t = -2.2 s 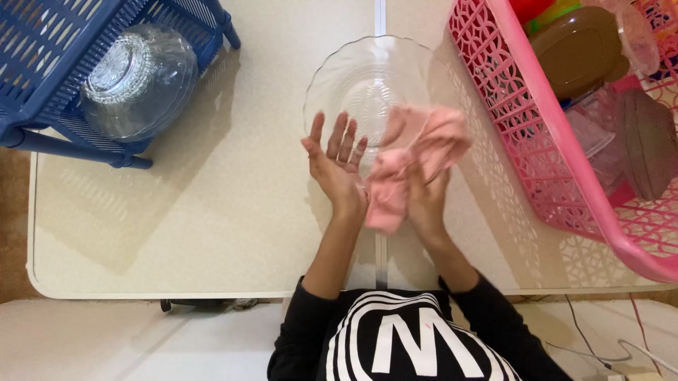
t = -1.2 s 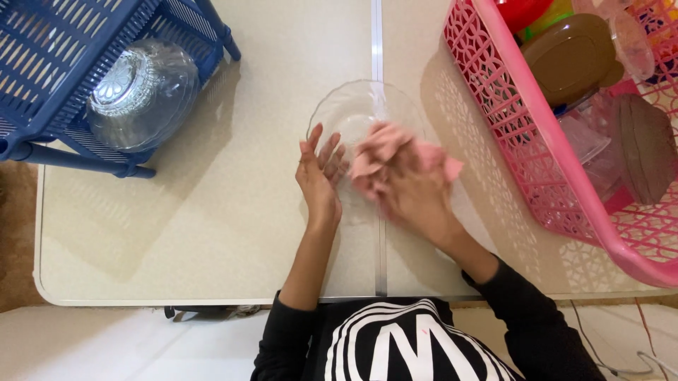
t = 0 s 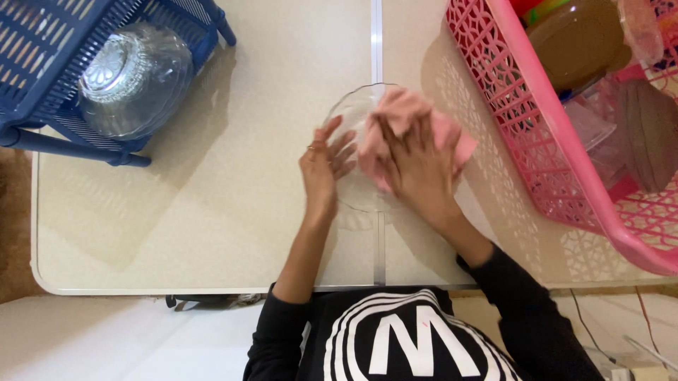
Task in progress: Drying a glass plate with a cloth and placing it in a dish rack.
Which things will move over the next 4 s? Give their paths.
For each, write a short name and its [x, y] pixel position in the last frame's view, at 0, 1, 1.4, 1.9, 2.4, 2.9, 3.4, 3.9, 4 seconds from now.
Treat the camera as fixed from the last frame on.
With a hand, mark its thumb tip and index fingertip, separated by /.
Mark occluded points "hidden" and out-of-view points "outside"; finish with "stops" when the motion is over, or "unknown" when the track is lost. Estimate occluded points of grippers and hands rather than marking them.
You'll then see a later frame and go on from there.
clear glass plate: [381, 147] [396, 157] [399, 159] [392, 156] [371, 153] [382, 157] [370, 166] [371, 154] [365, 136]
pink cloth: [413, 135] [394, 149] [402, 146] [394, 167] [411, 155] [421, 130] [411, 147] [414, 136] [410, 127]
left hand: [315, 132]/[338, 121] [331, 137]/[340, 165] [335, 137]/[353, 154] [332, 134]/[360, 151] [306, 137]/[331, 125] [320, 136]/[343, 127] [322, 132]/[346, 128] [318, 129]/[340, 126] [297, 118]/[320, 104]
right hand: [375, 165]/[379, 122] [358, 180]/[366, 130] [362, 173]/[370, 125] [352, 187]/[351, 140] [371, 179]/[374, 138] [375, 157]/[383, 118] [394, 135]/[416, 94] [390, 127]/[387, 102] [398, 115]/[391, 102]

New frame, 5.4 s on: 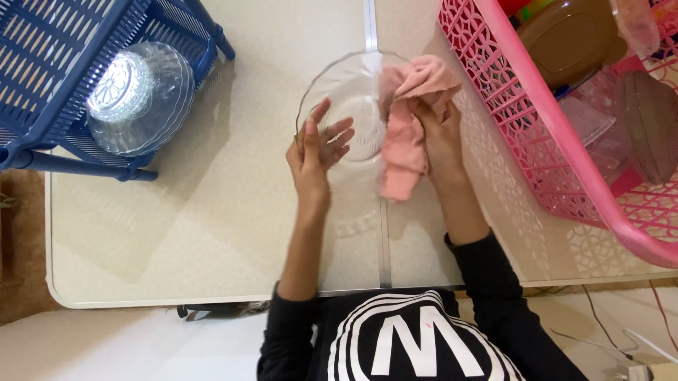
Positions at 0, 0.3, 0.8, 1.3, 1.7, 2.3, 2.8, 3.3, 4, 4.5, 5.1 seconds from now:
clear glass plate: [368, 123] [374, 112] [377, 117] [373, 135] [383, 123] [340, 99] [371, 121] [371, 140] [363, 134] [363, 139] [380, 150]
pink cloth: [411, 119] [414, 138] [414, 123] [420, 132] [422, 138] [379, 169] [351, 131] [379, 130] [353, 171] [390, 141] [375, 127]
left hand: [308, 123]/[325, 104] [343, 144]/[328, 110] [310, 118]/[333, 98] [313, 109]/[342, 91] [330, 139]/[331, 110] [282, 137]/[299, 103] [310, 144]/[336, 147] [303, 141]/[329, 120] [286, 142]/[322, 115] [285, 142]/[321, 117] [309, 140]/[345, 133]
right hand: [408, 102]/[407, 88] [413, 112]/[413, 105] [415, 108]/[415, 94] [415, 122]/[412, 107] [423, 120]/[426, 100] [396, 149]/[402, 131] [351, 179]/[358, 134] [376, 162]/[384, 123] [356, 203]/[350, 166] [378, 164]/[384, 135] [353, 159]/[353, 119]

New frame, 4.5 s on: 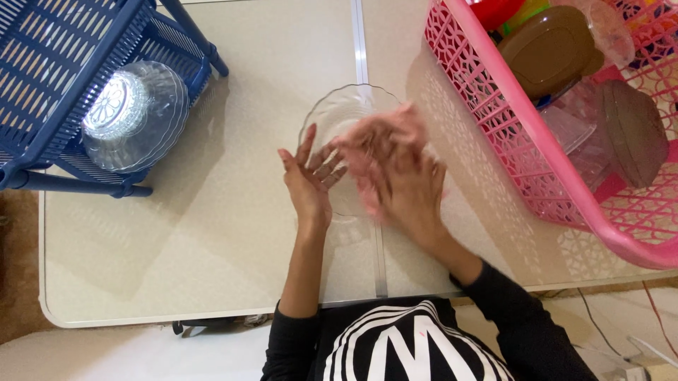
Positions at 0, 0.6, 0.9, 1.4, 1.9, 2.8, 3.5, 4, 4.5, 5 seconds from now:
clear glass plate: [357, 149] [375, 159] [362, 155] [360, 164] [352, 145] [361, 117] [370, 120] [374, 127] [373, 125] [356, 121]
pink cloth: [383, 150] [369, 137] [378, 135] [390, 145] [381, 130] [398, 134] [406, 120] [406, 136] [403, 133] [431, 152]
left hand: [281, 154]/[315, 128] [305, 151]/[339, 143] [280, 147]/[318, 129] [308, 144]/[326, 134] [289, 141]/[310, 124] [288, 138]/[306, 112] [292, 120]/[319, 114] [299, 136]/[330, 114] [305, 129]/[327, 108] [296, 138]/[312, 114]
right hand: [373, 173]/[377, 144] [348, 169]/[347, 130] [345, 186]/[340, 150] [390, 122]/[399, 111] [383, 109]/[377, 97] [411, 124]/[427, 95] [419, 107]/[419, 85] [421, 125]/[427, 103] [418, 128]/[412, 115] [453, 138]/[449, 131]

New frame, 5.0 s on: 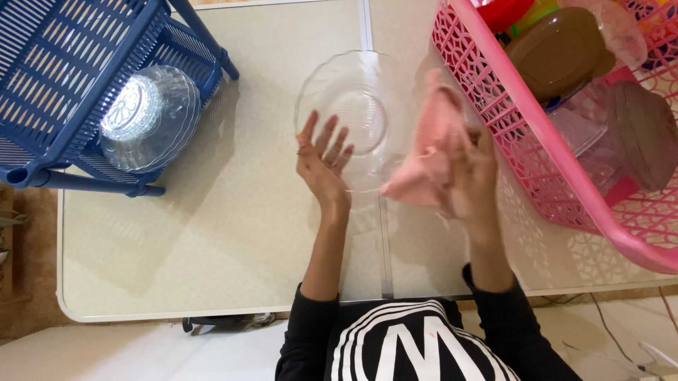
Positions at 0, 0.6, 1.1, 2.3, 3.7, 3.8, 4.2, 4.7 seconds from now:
clear glass plate: [358, 121] [396, 142] [395, 144] [372, 132] [366, 152] [360, 148] [373, 136] [368, 127]
pink cloth: [434, 150] [391, 107] [368, 146] [423, 154] [410, 144] [409, 123] [422, 138] [412, 134]
left hand: [298, 138]/[316, 114] [336, 142]/[357, 129] [334, 136]/[358, 127] [290, 129]/[315, 154] [325, 111]/[316, 142] [306, 107]/[312, 140] [288, 108]/[321, 118] [285, 133]/[305, 142]
right hand: [456, 136]/[452, 129] [361, 135]/[373, 97] [363, 175]/[358, 144] [439, 141]/[430, 141] [406, 135]/[399, 126] [406, 106]/[398, 103] [420, 117]/[405, 112] [430, 114]/[419, 107]

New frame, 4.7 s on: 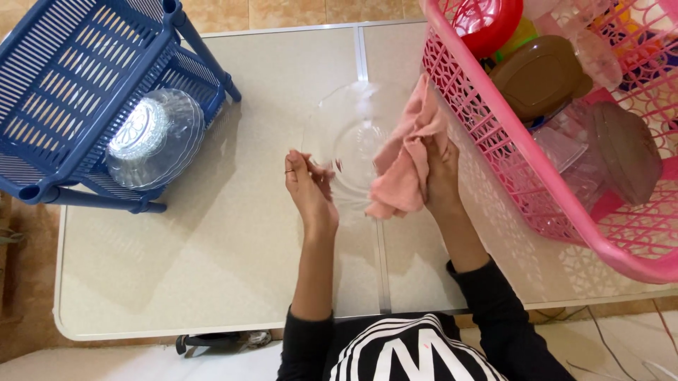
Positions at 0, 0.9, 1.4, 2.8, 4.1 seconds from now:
clear glass plate: [368, 148] [366, 128] [365, 129] [379, 144] [340, 127]
pink cloth: [409, 155] [395, 171] [368, 165] [379, 148] [376, 167]
left hand: [290, 152]/[308, 160] [320, 160]/[341, 146] [297, 149]/[328, 127] [342, 150]/[363, 157] [284, 144]/[299, 116]
right hand: [426, 137]/[415, 130] [425, 141]/[412, 125] [359, 204]/[372, 167] [351, 152]/[357, 110] [370, 184]/[371, 160]

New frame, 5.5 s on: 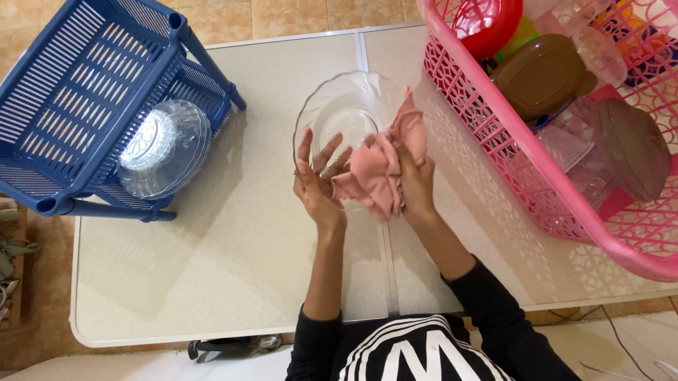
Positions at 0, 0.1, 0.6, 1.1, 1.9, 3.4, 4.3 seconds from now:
clear glass plate: [355, 135] [340, 121] [366, 157] [356, 152] [296, 123] [77, 118] hidden
pink cloth: [383, 161] [374, 173] [420, 158] [412, 161] [405, 153] [400, 153] outside
left hand: [300, 164]/[310, 133] [297, 165]/[300, 130] [306, 170]/[328, 167] [295, 171]/[310, 152] [299, 201]/[271, 162] [100, 151]/[120, 152] [616, 98]/[596, 105]
right hand: [397, 141]/[385, 137] [389, 157]/[378, 156] [418, 162]/[433, 149] [416, 150]/[424, 139] [406, 142]/[413, 127] [403, 142]/[409, 128] outside

